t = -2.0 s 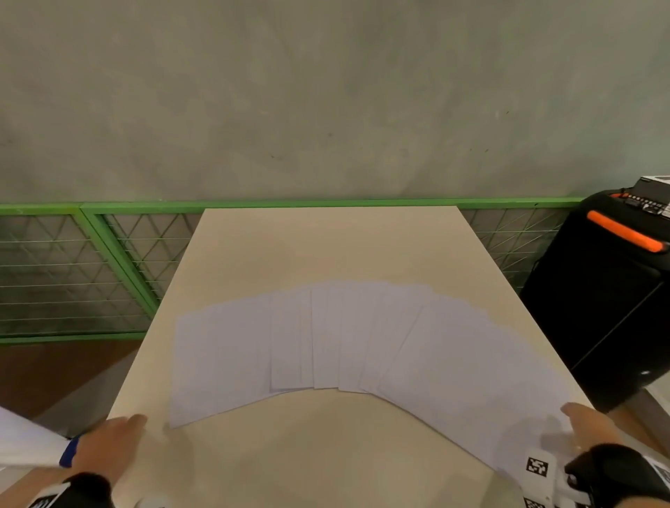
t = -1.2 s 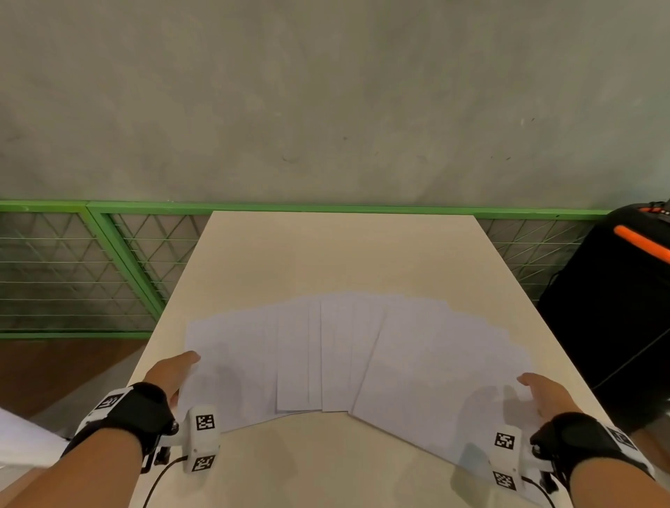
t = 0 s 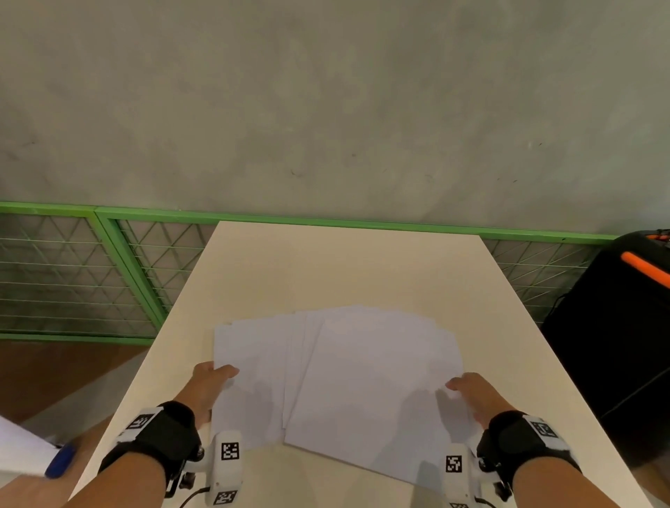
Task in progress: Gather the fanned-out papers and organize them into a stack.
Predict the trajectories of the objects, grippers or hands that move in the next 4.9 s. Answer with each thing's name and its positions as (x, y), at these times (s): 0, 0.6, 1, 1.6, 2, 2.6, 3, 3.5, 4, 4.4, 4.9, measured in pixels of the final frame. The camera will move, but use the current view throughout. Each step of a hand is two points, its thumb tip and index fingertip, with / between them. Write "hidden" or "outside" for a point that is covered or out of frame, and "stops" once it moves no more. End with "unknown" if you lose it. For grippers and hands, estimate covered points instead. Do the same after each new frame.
stack of white papers: (340, 385) (333, 391) (329, 393) (327, 396) (329, 405) (340, 475) (342, 481) (342, 466) (341, 461) stops
left hand: (239, 370)/(222, 368) (255, 371)/(232, 361) (256, 381)/(246, 375) (253, 418)/(251, 404) (249, 418)/(249, 400) (267, 494)/(252, 463) (273, 497)/(241, 446) (285, 480)/(249, 425) (286, 477)/(257, 428) (257, 464)/(239, 434) (280, 478)/(246, 426)
right hand: (444, 382)/(455, 381) (418, 371)/(430, 372) (407, 375)/(414, 375) (417, 398)/(423, 397) (414, 409)/(405, 404) (436, 480)/(448, 487) (431, 491)/(430, 474) (417, 472)/(434, 420) (417, 464)/(424, 433) (432, 462)/(425, 439) (406, 463)/(427, 411)

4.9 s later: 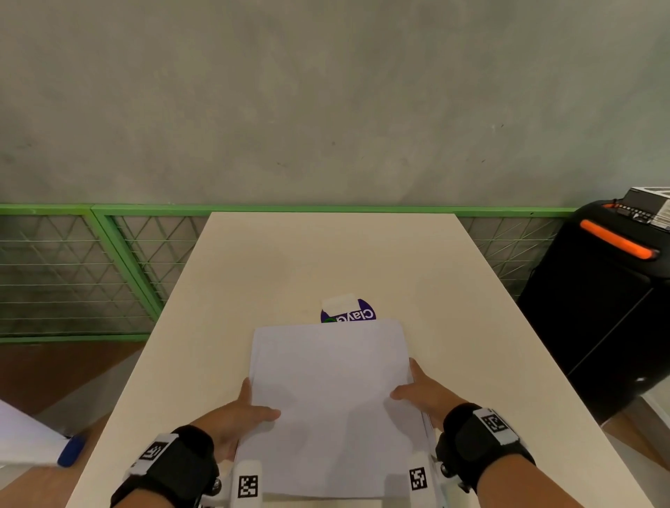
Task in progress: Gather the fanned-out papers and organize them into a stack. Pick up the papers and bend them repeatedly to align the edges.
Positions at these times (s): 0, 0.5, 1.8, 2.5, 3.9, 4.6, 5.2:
stack of white papers: (332, 405) (333, 401) (330, 311) (331, 352) (340, 325) (348, 349) (337, 340)
left hand: (280, 413)/(248, 380) (267, 410)/(260, 396) (258, 332)/(257, 315) (260, 347)/(254, 331) (272, 319)/(259, 300) (283, 337)/(277, 323) (270, 314)/(253, 303)
right hand: (387, 396)/(406, 359) (397, 383)/(400, 383) (406, 315)/(403, 300) (400, 349)/(401, 334) (419, 318)/(418, 306) (413, 336)/(419, 313) (409, 310)/(416, 296)

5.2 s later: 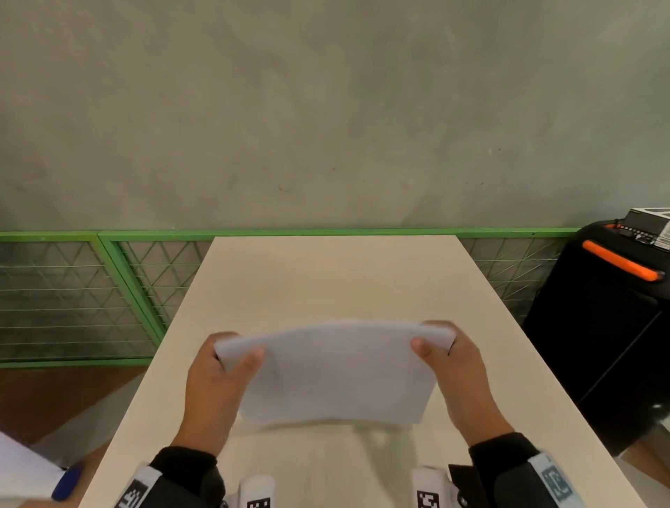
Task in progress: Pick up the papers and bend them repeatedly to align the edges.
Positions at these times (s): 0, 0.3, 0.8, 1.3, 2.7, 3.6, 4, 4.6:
stack of white papers: (336, 374) (336, 384) (335, 386) (337, 379) (337, 369) (338, 364) stops
left hand: (268, 348)/(252, 335) (271, 386)/(263, 368) (270, 376)/(263, 351) (270, 372)/(269, 360) (290, 364)/(282, 339) (291, 345)/(282, 326) (265, 303)/(274, 322) (295, 350)/(286, 330)
right hand: (410, 341)/(416, 327) (403, 377)/(406, 360) (400, 380)/(415, 335) (408, 362)/(411, 344) (382, 369)/(386, 350) (384, 352)/(392, 337) (398, 318)/(394, 313) (384, 344)/(387, 330)

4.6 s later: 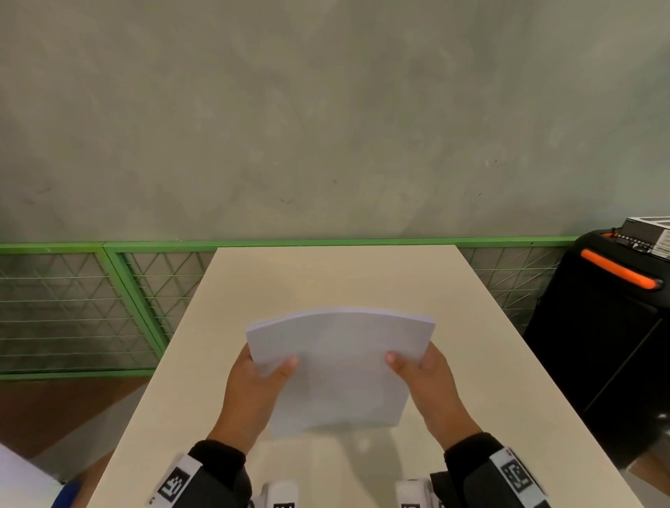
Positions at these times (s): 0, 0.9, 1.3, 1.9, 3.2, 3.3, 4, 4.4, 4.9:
stack of white papers: (339, 369) (337, 369) (340, 374) (331, 348) (346, 341) (345, 342) (343, 383) (343, 382) (338, 365)
left hand: (298, 358)/(288, 339) (285, 351)/(284, 336) (299, 362)/(291, 339) (282, 357)/(281, 334) (265, 326)/(268, 304) (269, 334)/(268, 314) (288, 389)/(279, 365) (272, 428)/(275, 407) (270, 414)/(270, 393)
right hand: (385, 352)/(387, 339) (388, 351)/(389, 337) (383, 365)/(390, 346) (395, 389)/(394, 379) (421, 343)/(420, 329) (418, 345)/(419, 332) (397, 391)/(403, 370) (418, 430)/(405, 421) (415, 411)/(407, 401)

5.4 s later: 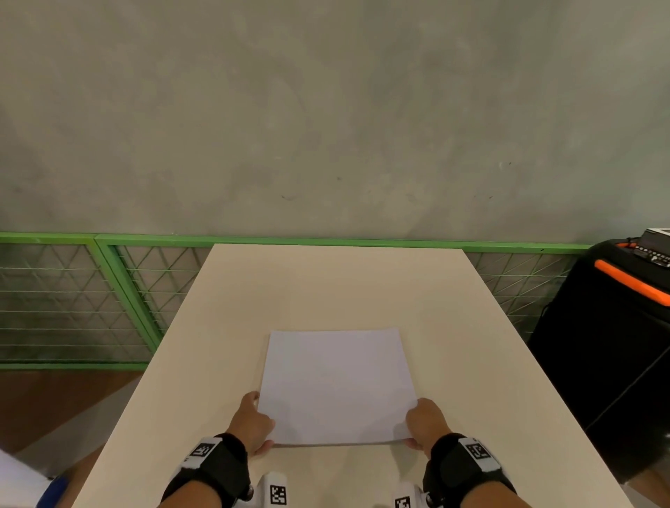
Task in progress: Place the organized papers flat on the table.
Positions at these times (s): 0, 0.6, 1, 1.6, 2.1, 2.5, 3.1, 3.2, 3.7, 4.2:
left hand: (269, 425)/(262, 396) (265, 418)/(275, 390) (265, 420)/(259, 403) (262, 429)/(272, 403) (262, 429)/(271, 408) (265, 429)/(267, 406) (267, 437)/(268, 405) (267, 439)/(268, 405) (260, 439)/(267, 410) (248, 433)/(265, 408)
right hand: (413, 414)/(414, 403) (417, 418)/(412, 399) (411, 419)/(407, 408) (416, 430)/(406, 407) (413, 430)/(406, 407) (415, 430)/(407, 408) (419, 425)/(409, 411) (418, 425)/(408, 412) (414, 432)/(405, 410) (412, 433)/(406, 409)

